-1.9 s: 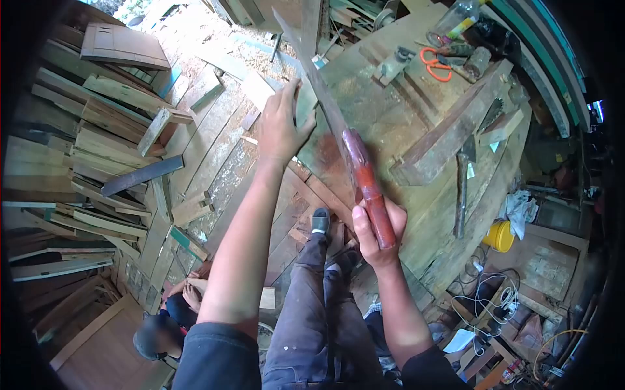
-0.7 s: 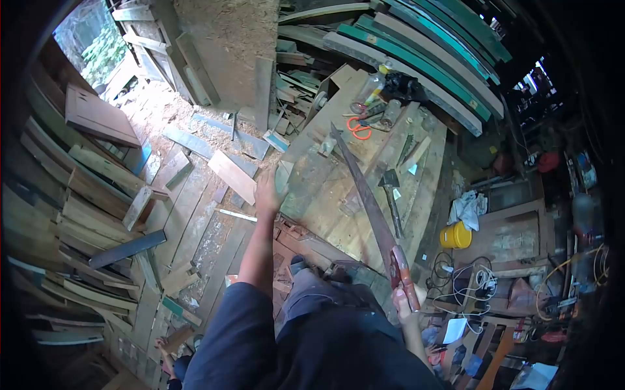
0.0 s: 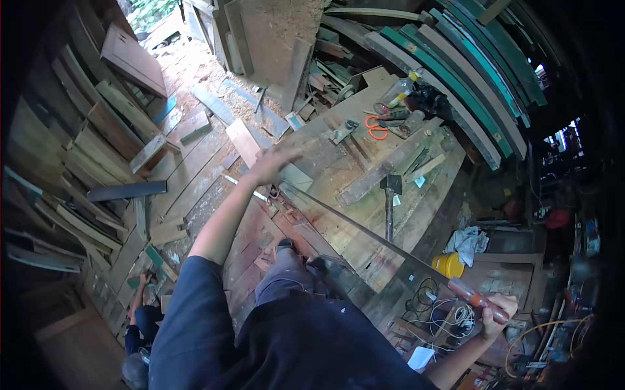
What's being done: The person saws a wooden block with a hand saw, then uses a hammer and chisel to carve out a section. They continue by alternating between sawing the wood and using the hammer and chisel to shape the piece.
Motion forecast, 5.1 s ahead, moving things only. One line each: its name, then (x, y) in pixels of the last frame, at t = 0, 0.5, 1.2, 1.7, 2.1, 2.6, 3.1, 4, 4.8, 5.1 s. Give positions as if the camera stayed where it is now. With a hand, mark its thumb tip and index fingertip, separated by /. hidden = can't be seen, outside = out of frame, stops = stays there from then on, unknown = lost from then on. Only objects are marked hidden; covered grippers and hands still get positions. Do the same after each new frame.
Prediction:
hand saw with red handle: (400, 253) (417, 282) (325, 229) (308, 193) (309, 198) (309, 205) (309, 208) (312, 229) (318, 217) (324, 216)
flat wooden block with diagonal cut: (291, 175) (280, 168) (299, 157) (299, 157) (299, 157) (299, 157) (299, 157) (296, 153) (290, 149) (289, 148)
left hand: (282, 177)/(302, 155) (281, 161)/(260, 131) (245, 115)/(237, 104) (270, 163)/(253, 156) (271, 154)/(260, 146) (268, 154)/(257, 145) (271, 159)/(259, 146) (268, 153)/(254, 141) stops
right hand: (481, 311)/(482, 302) (477, 329)/(477, 328) (382, 305)/(377, 308) (343, 250)/(339, 253) (335, 250)/(334, 251) (335, 255)/(331, 256) (327, 256)/(324, 256) (334, 291)/(331, 294) (350, 275)/(347, 281) (357, 276)/(360, 279)

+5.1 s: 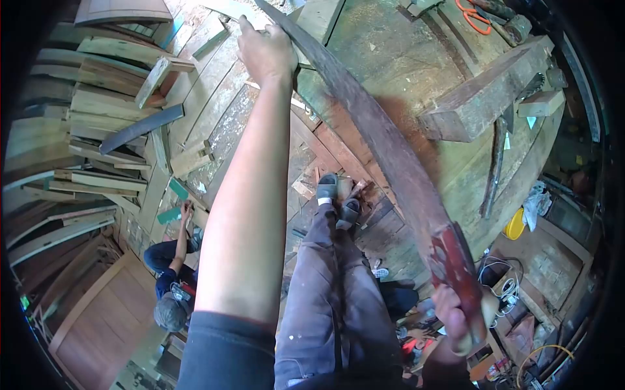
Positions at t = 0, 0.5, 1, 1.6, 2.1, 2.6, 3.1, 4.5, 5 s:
hand saw with red handle: (395, 156) (400, 146) (388, 145) (377, 149) (362, 149) (350, 151) (366, 143) (415, 228) outside
flat wooden block with diagonal cut: (318, 21) (319, 16) (323, 19) (321, 26) (327, 23) (324, 22) (320, 16) outside hidden
left hand: (273, 26)/(243, 21) (272, 25)/(244, 17) (274, 25)/(245, 15) (274, 26)/(249, 16) (279, 26)/(250, 13) (277, 24)/(250, 16) (269, 25)/(246, 18) (213, 72)/(255, 51) unknown
right hand: (438, 311)/(440, 305) (464, 306)/(453, 310) (439, 284)/(432, 286) (409, 290)/(409, 283) (387, 295)/(390, 290) (385, 295)/(384, 290) (402, 290)/(400, 287) outside unknown

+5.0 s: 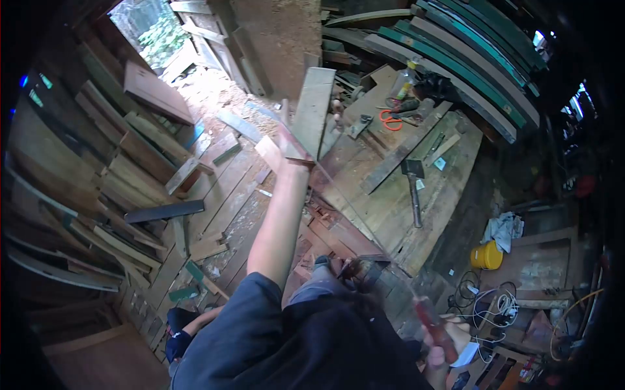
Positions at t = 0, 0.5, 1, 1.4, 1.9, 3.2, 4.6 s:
hand saw with red handle: (363, 226) (403, 256) (399, 249) (381, 252) (353, 226) (378, 135) (420, 210)
flat wooden block with diagonal cut: (312, 113) (339, 142) (345, 156) (326, 178) (312, 175) (255, 161) (167, 361)
left hand: (281, 99)/(329, 88) (331, 114)/(363, 114) (337, 116)/(384, 120) (318, 135)/(377, 121) (291, 141)/(365, 105) (209, 105)/(266, 68) outside/(59, 286)
right hand: (433, 352)/(429, 334) (479, 377)/(475, 356) (493, 335)/(492, 335) (500, 353)/(494, 323) (490, 334)/(477, 315) (458, 306)/(443, 304) (451, 287)/(437, 293)

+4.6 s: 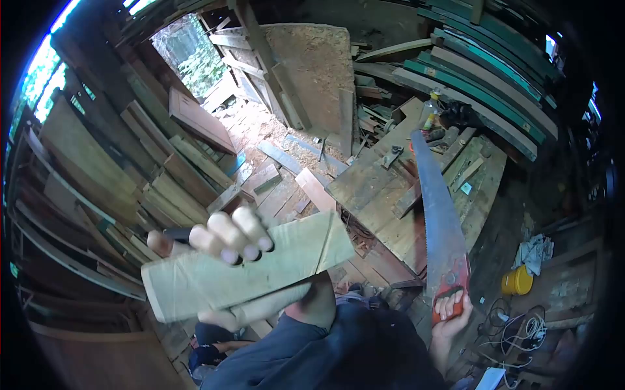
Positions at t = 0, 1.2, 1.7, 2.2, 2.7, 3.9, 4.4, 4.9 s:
hand saw with red handle: (441, 224) (395, 171) (370, 204) (373, 203) (376, 207) (390, 262) (387, 254) (399, 255)
flat wooden block with diagonal cut: (249, 268) (341, 196) (346, 209) (350, 205) (352, 201) (357, 192) stops
left hand: (201, 331)/(154, 226) (347, 203)/(304, 196) (342, 224)/(315, 210) (349, 219)/(333, 204) (351, 213)/(339, 199) (349, 180)/(338, 169) stops
right hand: (471, 295)/(458, 300) (401, 215)/(405, 217) (381, 243)/(383, 247) (384, 245)/(386, 250) (388, 246)/(389, 249) (415, 339)/(414, 338) (404, 327)/(407, 326) (440, 322)/(433, 322)

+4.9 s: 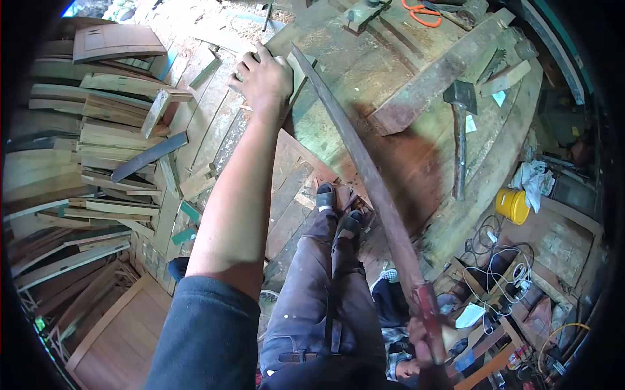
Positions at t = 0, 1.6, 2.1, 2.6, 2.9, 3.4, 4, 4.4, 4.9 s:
hand saw with red handle: (379, 195) outside outside outside outside outside (316, 70) (308, 81) (314, 88)
small wooden marking gauge: (364, 13) (364, 13) (364, 13) (364, 13) (364, 13) (348, 8) (364, 10) stops

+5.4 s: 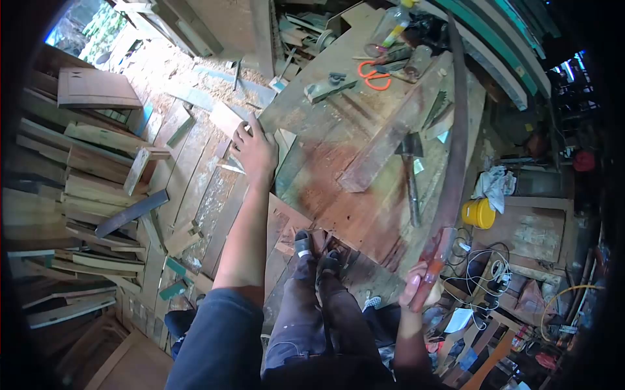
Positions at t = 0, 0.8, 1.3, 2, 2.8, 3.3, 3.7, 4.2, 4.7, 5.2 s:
hand saw with red handle: (455, 171) (435, 203) (431, 208) (431, 208) (431, 208) (431, 208) (431, 208) (431, 208) (431, 208) hidden
flat wooden block with diagonal cut: (280, 148) (301, 201) (346, 320) (398, 387) (429, 379) outside outside (323, 345) (283, 315) (308, 260)
left hand: (266, 133)/(249, 114) (290, 221)/(278, 177) (333, 321)/(337, 298) (371, 368)/outside (398, 364)/(437, 371) outside outside (289, 334)/(329, 331) (277, 310)/(297, 314) (303, 256)/(315, 255)
right hand: (411, 275)/(409, 276) (402, 268)/(415, 256) (407, 352)/(424, 321) outside outside outside outside (339, 360)/(347, 350) (284, 325)/(288, 322) (277, 292)/(278, 293)

